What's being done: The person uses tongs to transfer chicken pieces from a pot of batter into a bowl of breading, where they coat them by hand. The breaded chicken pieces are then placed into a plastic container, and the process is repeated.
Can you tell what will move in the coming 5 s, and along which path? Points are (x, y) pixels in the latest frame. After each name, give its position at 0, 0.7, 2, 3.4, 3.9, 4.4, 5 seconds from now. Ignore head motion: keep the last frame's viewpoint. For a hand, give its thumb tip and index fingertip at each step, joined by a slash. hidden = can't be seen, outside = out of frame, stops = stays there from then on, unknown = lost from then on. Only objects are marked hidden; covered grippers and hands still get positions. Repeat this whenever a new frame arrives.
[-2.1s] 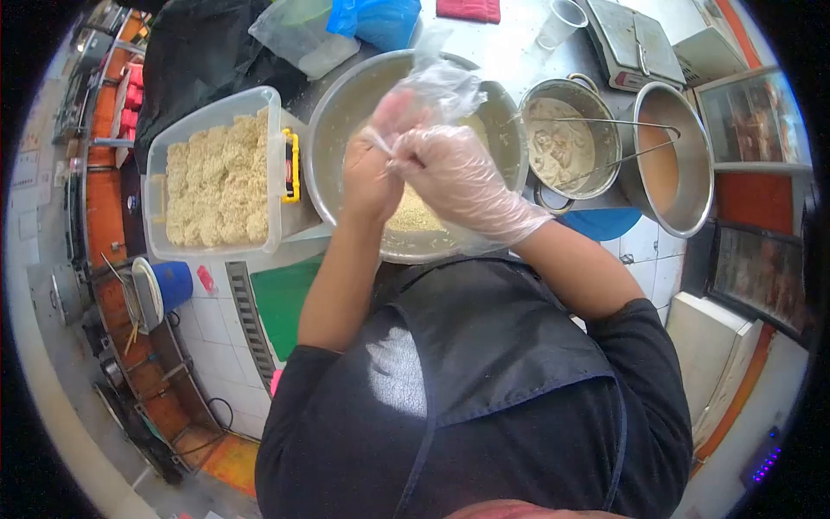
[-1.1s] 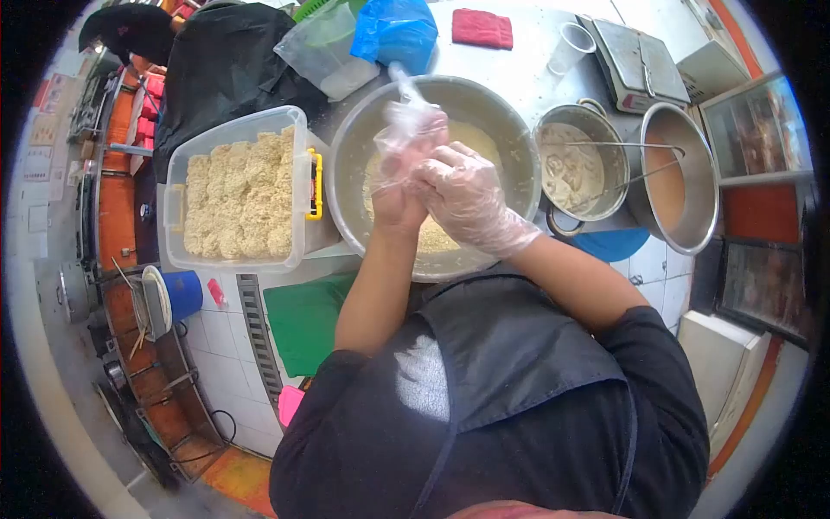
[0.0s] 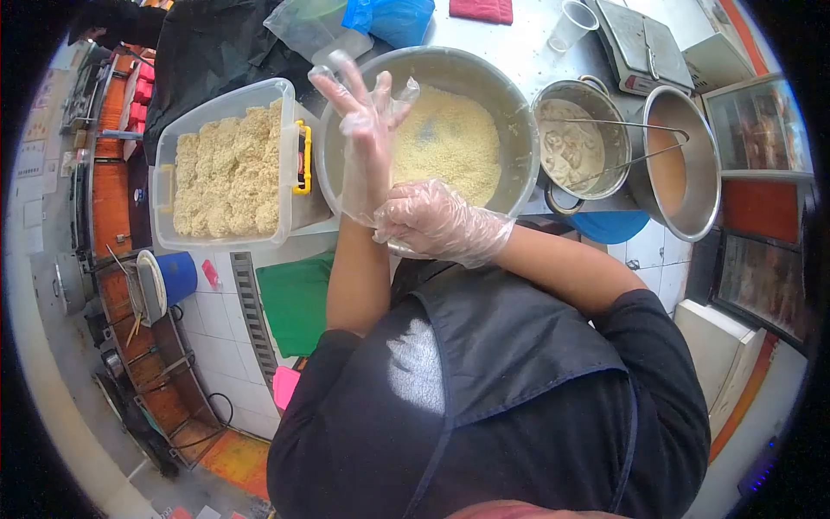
left hand: (354, 106)/(359, 61) (274, 137)/(325, 59) (421, 172)/(419, 176) (407, 140)/(387, 127) (438, 160)/(433, 166) (421, 98)/(430, 116) (441, 110)/(425, 105)
right hand: (385, 235)/(390, 229) (398, 178)/(405, 165) (447, 175)/(448, 183) (448, 156)/(443, 117) (431, 182)/(440, 157) (427, 100)/(454, 99) (473, 112)/(445, 140)

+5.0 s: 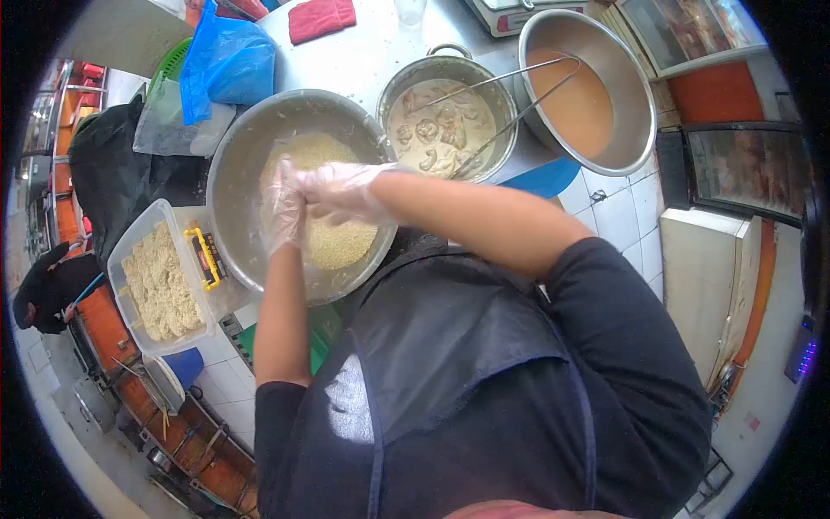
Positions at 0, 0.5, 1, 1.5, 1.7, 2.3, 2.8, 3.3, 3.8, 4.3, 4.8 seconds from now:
metal tongs: (506, 100) (493, 118) (502, 118) (494, 96) (499, 145) (489, 134) (494, 142) (502, 130) (510, 138) (532, 124) (400, 148)
chicken piece: hidden hidden (439, 130) (430, 81) (432, 137) (428, 125) (431, 131) (441, 102) (458, 114) (482, 95) (312, 202)
left hand: (292, 162)/(286, 156) (339, 197)/(325, 181) (353, 181)/(335, 145) (298, 211)/(282, 204) (299, 214)/(281, 203) (326, 223)/(307, 184) (332, 204)/(322, 161) (264, 202)/(255, 187) (260, 201)/(253, 194) (250, 210)/(254, 200) (216, 207)/(238, 202)
right hand: (290, 173)/(293, 199) (541, 122)/(518, 87) (547, 117)/(535, 105) (556, 121)/(538, 97) (549, 149)/(528, 131) (539, 148)/(522, 128) (540, 151)/(527, 131) (540, 153)/(528, 130) (557, 168)/(547, 143) (571, 163)/(563, 136) (446, 185)/(437, 142)

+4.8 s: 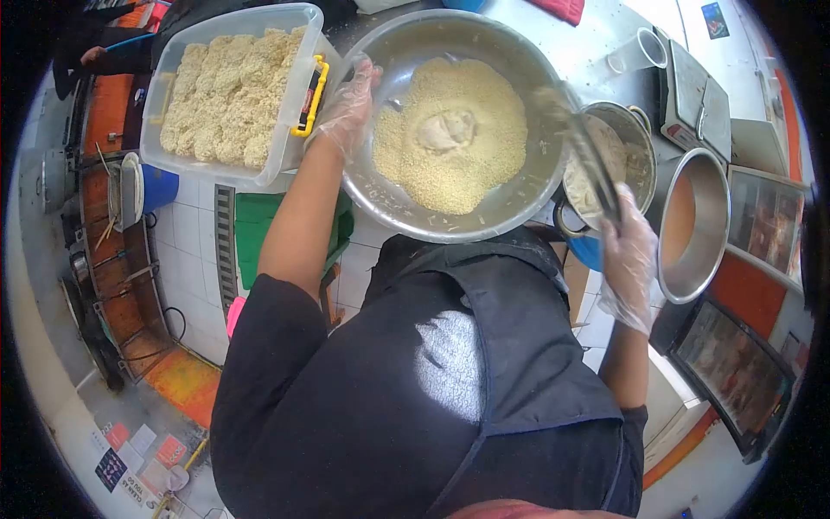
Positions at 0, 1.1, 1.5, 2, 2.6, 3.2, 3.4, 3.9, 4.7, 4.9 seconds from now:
metal tongs: (593, 166) (620, 197) stops
chicken piece: (445, 130) (445, 130) (445, 130) (431, 141) (425, 133) (420, 124) (427, 130) (453, 126) (504, 89) (541, 80)
left hand: (363, 60)/(375, 74) (369, 131)/(372, 133) (389, 129)/(394, 125) (374, 119)/(375, 113) (384, 140)/(384, 130) (425, 207)/(409, 200) (425, 223)/(400, 210) (436, 233)/(406, 212) (431, 180)/(426, 172) (276, 187)/(277, 164)
right hand: (604, 222)/(619, 187) (501, 117)/(501, 100) (438, 105)/(442, 105) (449, 169)/(435, 142) (476, 148)/(475, 129) (399, 116)/(397, 124) (425, 160)/(423, 163) (447, 141)/(448, 128) (508, 71)/(519, 70) (533, 63)/(550, 61)

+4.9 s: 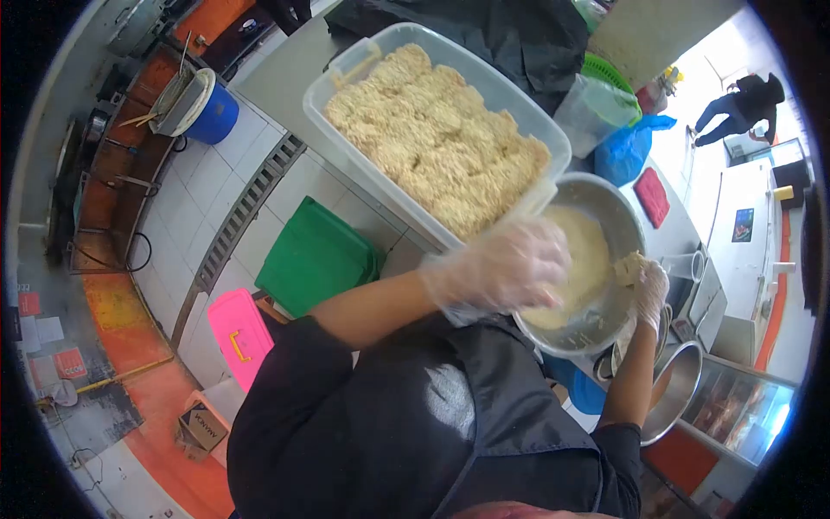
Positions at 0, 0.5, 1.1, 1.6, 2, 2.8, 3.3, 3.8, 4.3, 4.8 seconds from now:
metal tongs: (647, 363) (647, 363) (647, 363) (647, 363) (643, 367) (657, 360) (670, 371) (661, 384) (653, 386) (665, 386)
chicken piece: (629, 269) (451, 73) (407, 55) (410, 66) stops
chicken piece: hidden hidden hidden hidden hidden (618, 309) (647, 325) (636, 334) (631, 336) (660, 344)
left hand: (551, 293)/(548, 272) (358, 22)/(380, 33) (358, 29)/(377, 37) (362, 44)/(370, 43) (564, 165)/(556, 155) (552, 248)/(546, 233) (559, 244)/(552, 215) (565, 308)/(563, 293) (582, 305)/(599, 289) (560, 245)/(558, 220)
right hand: (637, 261)/(644, 261) (469, 56)/(465, 58) (377, 86)/(385, 55) (599, 234)/(598, 239) (642, 379)/(652, 372) (652, 378)/(651, 372) (662, 399)/(666, 389) (650, 410)/(654, 401) (640, 418)/(647, 407) (646, 417)/(655, 406)

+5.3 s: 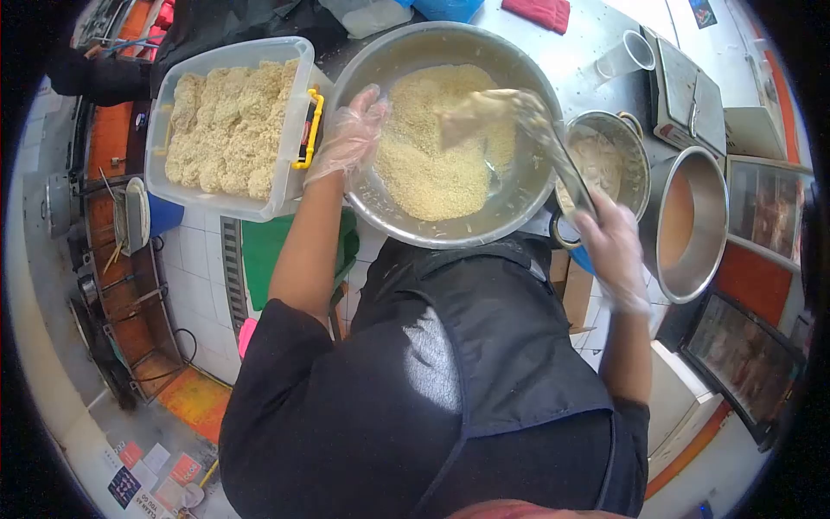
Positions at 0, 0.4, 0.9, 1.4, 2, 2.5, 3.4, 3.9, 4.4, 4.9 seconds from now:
metal tongs: (563, 162) (621, 211) (610, 210) stops
chicken piece: (472, 117) (436, 113) (436, 113) (439, 119) (441, 127) (425, 194) (420, 153) (417, 128) (430, 126) (444, 129)
left hand: (384, 104)/(372, 93) (392, 129)/(375, 118) (412, 174)/(408, 173) (378, 121)/(380, 116) (376, 130)/(375, 121) (378, 132)/(373, 122) (370, 158)/(380, 147) (405, 194)/(410, 189) (412, 198)/(404, 201) (402, 210)/(394, 208)
right hand: (590, 219)/(592, 196) (629, 258)/(648, 226) (462, 172)/(469, 154) (465, 108)/(463, 93) (436, 113)/(436, 123) (444, 208)/(441, 180) (459, 171)/(460, 146) (413, 141)/(417, 143) (436, 130)/(439, 117) (462, 115)/(461, 107)

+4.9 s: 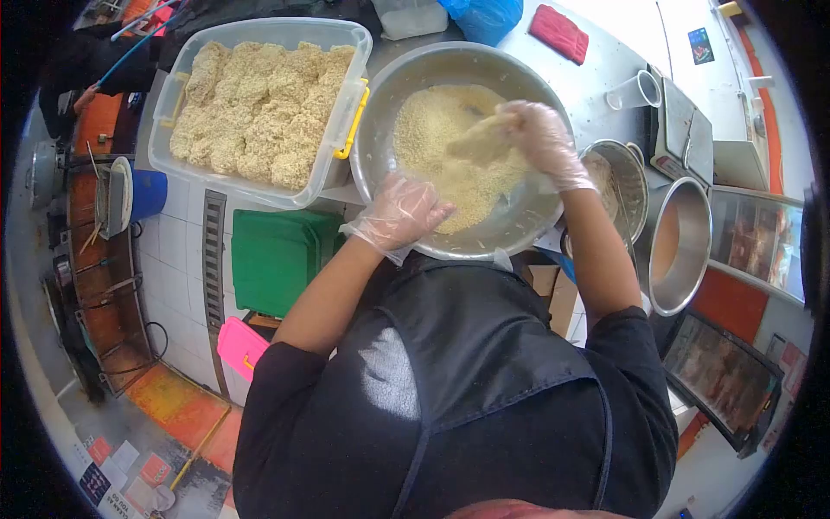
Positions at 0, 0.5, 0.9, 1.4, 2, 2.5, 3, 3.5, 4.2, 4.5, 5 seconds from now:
metal tongs: (617, 227) (617, 227) (617, 227) (617, 227) hidden hidden hidden (618, 225) (628, 218) (644, 229) (669, 238)
chicken piece: (482, 140) (465, 202) (534, 122) (303, 21) (214, 63) (216, 63) (220, 65) hidden hidden hidden hidden
chicken piece: hidden hidden hidden hidden hidden hidden hidden hidden (596, 180) (618, 183) (644, 190)
left hand: (433, 213)/(423, 211) (415, 177)/(423, 164) (407, 168)/(411, 159) (416, 167)/(413, 160) (401, 150)/(396, 151) (413, 160)/(413, 130) (423, 162)/(419, 159) (460, 120)/(453, 88) (457, 129)/(453, 115) (449, 134)/(444, 118) (454, 111)/(444, 92)
right hand: (501, 130)/(498, 122) (491, 191)/(483, 180) (548, 124)/(551, 109) outside (209, 56)/(206, 36) (223, 73)/(210, 48) (503, 86)/(497, 77) (622, 262)/(646, 238) (638, 249)/(635, 243) (650, 271)/(651, 252) (666, 275)/(673, 256)

